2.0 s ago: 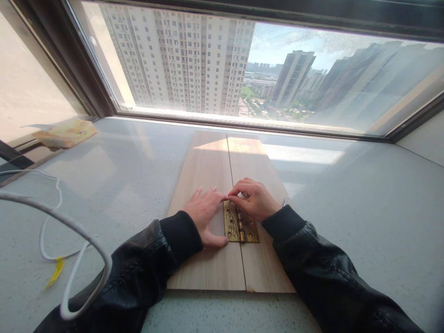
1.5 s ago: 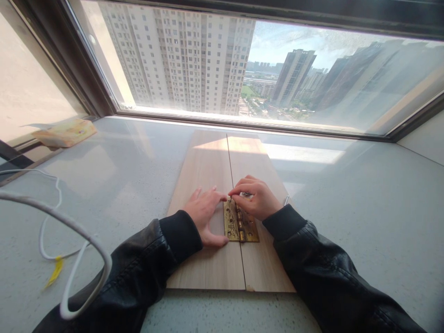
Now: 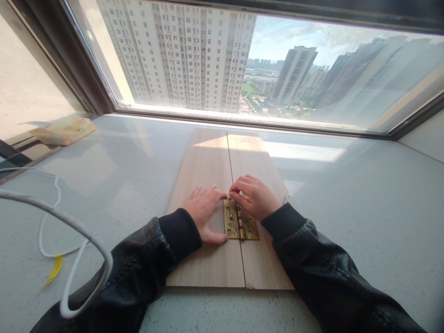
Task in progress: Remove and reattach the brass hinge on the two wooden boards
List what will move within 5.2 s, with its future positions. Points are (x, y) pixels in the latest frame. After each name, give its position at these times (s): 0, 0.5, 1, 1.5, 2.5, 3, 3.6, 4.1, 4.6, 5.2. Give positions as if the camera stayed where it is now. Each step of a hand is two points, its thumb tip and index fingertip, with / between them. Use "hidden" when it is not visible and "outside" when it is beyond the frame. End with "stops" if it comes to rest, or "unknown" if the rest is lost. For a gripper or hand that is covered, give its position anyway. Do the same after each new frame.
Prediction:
stubby black-handled screwdriver: (287, 199) (287, 199) (287, 199) (282, 215) (240, 172) (239, 174) (236, 178) (238, 181) stops
right hand: (230, 193)/(231, 196) (231, 195)/(231, 197) (228, 196)/(230, 197) (289, 222)/(273, 216) (241, 171)/(233, 158) (241, 175)/(231, 162) (236, 182)/(229, 172) (238, 180)/(239, 177) (235, 182)/(226, 173) (236, 184)/(225, 177)

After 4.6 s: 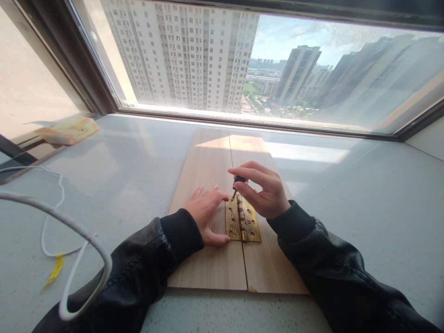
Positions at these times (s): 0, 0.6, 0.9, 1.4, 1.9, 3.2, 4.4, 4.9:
right hand: (237, 183)/(227, 175) (237, 185)/(226, 178) (234, 181)/(233, 175) (241, 176)/(230, 173) (233, 180)/(234, 174) (229, 191)/(231, 176) (230, 190)/(229, 182) (235, 188)/(232, 181)

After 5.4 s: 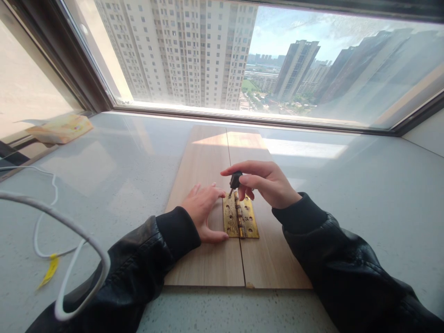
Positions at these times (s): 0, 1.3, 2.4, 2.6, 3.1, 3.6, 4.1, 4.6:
right hand: (235, 180)/(226, 175) (230, 193)/(233, 181) (226, 190)/(235, 180) (224, 188)/(222, 176) (231, 192)/(229, 183) (226, 185)/(226, 179) (231, 195)/(224, 185) (231, 184)/(228, 172)

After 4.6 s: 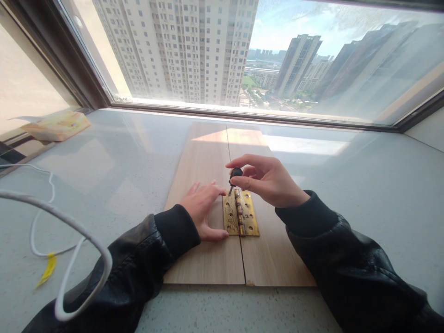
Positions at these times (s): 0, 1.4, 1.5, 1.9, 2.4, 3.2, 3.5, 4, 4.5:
right hand: (231, 181)/(228, 170) (235, 186)/(224, 183) (233, 187)/(223, 181) (225, 188)/(229, 180) (223, 189)/(227, 176) (233, 190)/(227, 185) (229, 185)/(224, 181) (230, 183)/(244, 186) (227, 182)/(259, 188)

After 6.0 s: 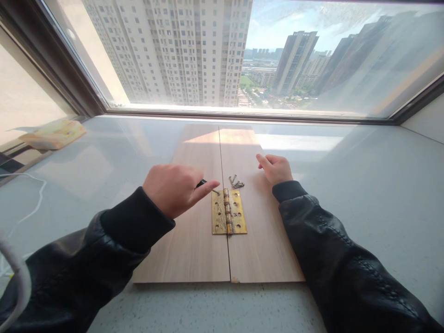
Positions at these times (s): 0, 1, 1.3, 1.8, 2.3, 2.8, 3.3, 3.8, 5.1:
left hand: (217, 184)/(189, 191) (218, 180)/(197, 187) (216, 185)/(200, 187) (216, 181)/(199, 185) (223, 178)/(197, 188) (219, 180)/(193, 186) (215, 188)/(204, 186) (220, 183)/(200, 188) (221, 184)/(197, 194)

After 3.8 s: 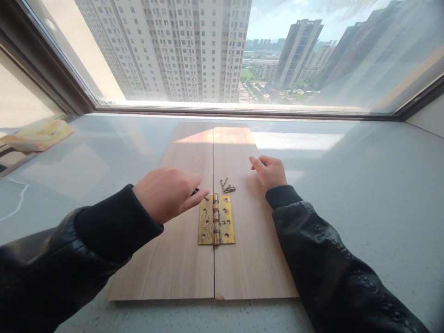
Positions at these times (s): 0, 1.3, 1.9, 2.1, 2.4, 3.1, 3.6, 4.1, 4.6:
left hand: (206, 190)/(184, 195) (207, 192)/(181, 202) (211, 187)/(184, 199) (209, 195)/(186, 198) (210, 184)/(180, 199) (212, 184)/(179, 200) (207, 193)/(180, 201) (207, 191)/(183, 199) (208, 182)/(176, 201)

